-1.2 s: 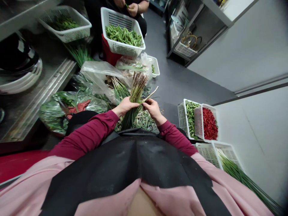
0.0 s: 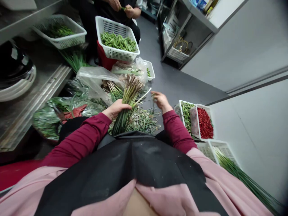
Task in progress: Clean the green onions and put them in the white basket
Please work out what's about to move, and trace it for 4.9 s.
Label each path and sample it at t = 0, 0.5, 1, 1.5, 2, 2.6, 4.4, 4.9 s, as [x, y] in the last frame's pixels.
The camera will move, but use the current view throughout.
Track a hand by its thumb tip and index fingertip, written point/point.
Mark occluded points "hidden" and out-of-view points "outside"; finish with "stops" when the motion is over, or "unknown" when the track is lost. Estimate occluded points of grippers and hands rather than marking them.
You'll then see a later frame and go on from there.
small bunch of peeled green onions: hidden hidden hidden [146, 105] [156, 110] [142, 109] hidden [144, 108]
right hand: [156, 94]/[158, 91] [137, 98]/[137, 100] [137, 103]/[140, 103] [142, 100]/[143, 103] [150, 107]/[152, 104] [136, 100]/[137, 101] unknown

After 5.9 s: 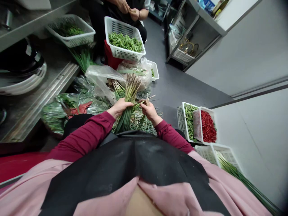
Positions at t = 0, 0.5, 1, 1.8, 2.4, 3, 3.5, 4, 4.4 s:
small bunch of peeled green onions: [145, 111] [157, 107] [148, 111] [142, 114] [147, 109] [152, 105] [142, 113] stops
left hand: [135, 105]/[135, 103] [132, 106]/[131, 105] [133, 107]/[132, 106] [136, 108]/[136, 105] [134, 110]/[131, 109] [134, 108]/[135, 106] stops
right hand: [140, 103]/[140, 102] [159, 95]/[162, 97] [142, 102]/[141, 103] [135, 104]/[138, 105] unknown

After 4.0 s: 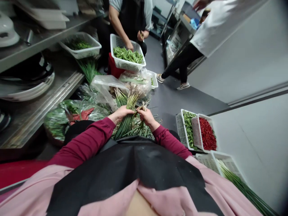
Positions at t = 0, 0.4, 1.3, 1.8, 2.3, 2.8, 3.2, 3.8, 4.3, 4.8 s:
small bunch of peeled green onions: [144, 118] [144, 118] [151, 119] [154, 114] [145, 121] [145, 121] [157, 116] [147, 119] [145, 118] [144, 120]
left hand: [136, 113]/[136, 110] [137, 114]/[136, 110] [135, 116]/[134, 113] [135, 116]/[137, 116] [135, 114]/[136, 112] [138, 117]/[137, 114] [135, 117]/[132, 115] [136, 118]/[135, 116] [133, 117]/[138, 114] [138, 115]/[137, 111]
right hand: [137, 110]/[138, 110] [135, 113]/[137, 112] [142, 114]/[142, 114] [152, 105]/[152, 102] [138, 113]/[141, 113] [139, 112]/[141, 112] [155, 107]/[156, 108] [144, 107]/[143, 110] [136, 110]/[139, 111] [138, 110]/[139, 111]

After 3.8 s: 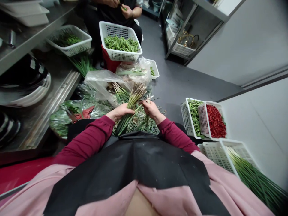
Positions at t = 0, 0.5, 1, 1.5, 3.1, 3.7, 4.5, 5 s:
small bunch of peeled green onions: [148, 112] [144, 112] [145, 114] [146, 113] [154, 110] [145, 113] stops
right hand: [143, 100]/[142, 104] [133, 104]/[138, 105] [136, 104]/[139, 105] [139, 105]/[140, 107] [145, 103]/[145, 103] [139, 102]/[142, 105] [138, 109]/[138, 107] [136, 107]/[141, 108]

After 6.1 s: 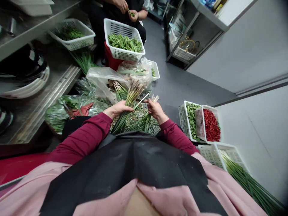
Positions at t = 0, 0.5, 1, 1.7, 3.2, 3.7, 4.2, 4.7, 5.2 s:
small bunch of peeled green onions: [150, 112] [147, 111] [145, 113] [145, 114] [150, 115] [144, 114] [162, 105] [155, 112] [147, 111]
right hand: [145, 100]/[144, 103] [140, 101]/[141, 102] [138, 104]/[143, 105] [137, 106]/[140, 107] [140, 109]/[141, 111] [136, 107]/[139, 109] [160, 93]/[160, 95] [146, 107]/[149, 107] [142, 102]/[142, 102]

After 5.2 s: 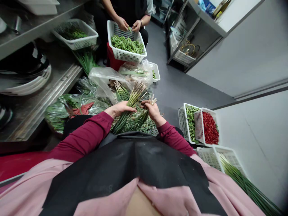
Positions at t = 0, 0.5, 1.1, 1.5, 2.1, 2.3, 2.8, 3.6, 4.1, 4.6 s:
small bunch of peeled green onions: [148, 112] [145, 115] [164, 108] [147, 115] [146, 115] [146, 115] [162, 109] [149, 114] [152, 115] [155, 117]
right hand: [143, 102]/[142, 103] [137, 107]/[140, 108] [164, 96]/[167, 97] [140, 105]/[143, 108] [138, 108]/[139, 109] [137, 109]/[140, 109] [158, 99]/[160, 99] [145, 101]/[146, 107] unknown

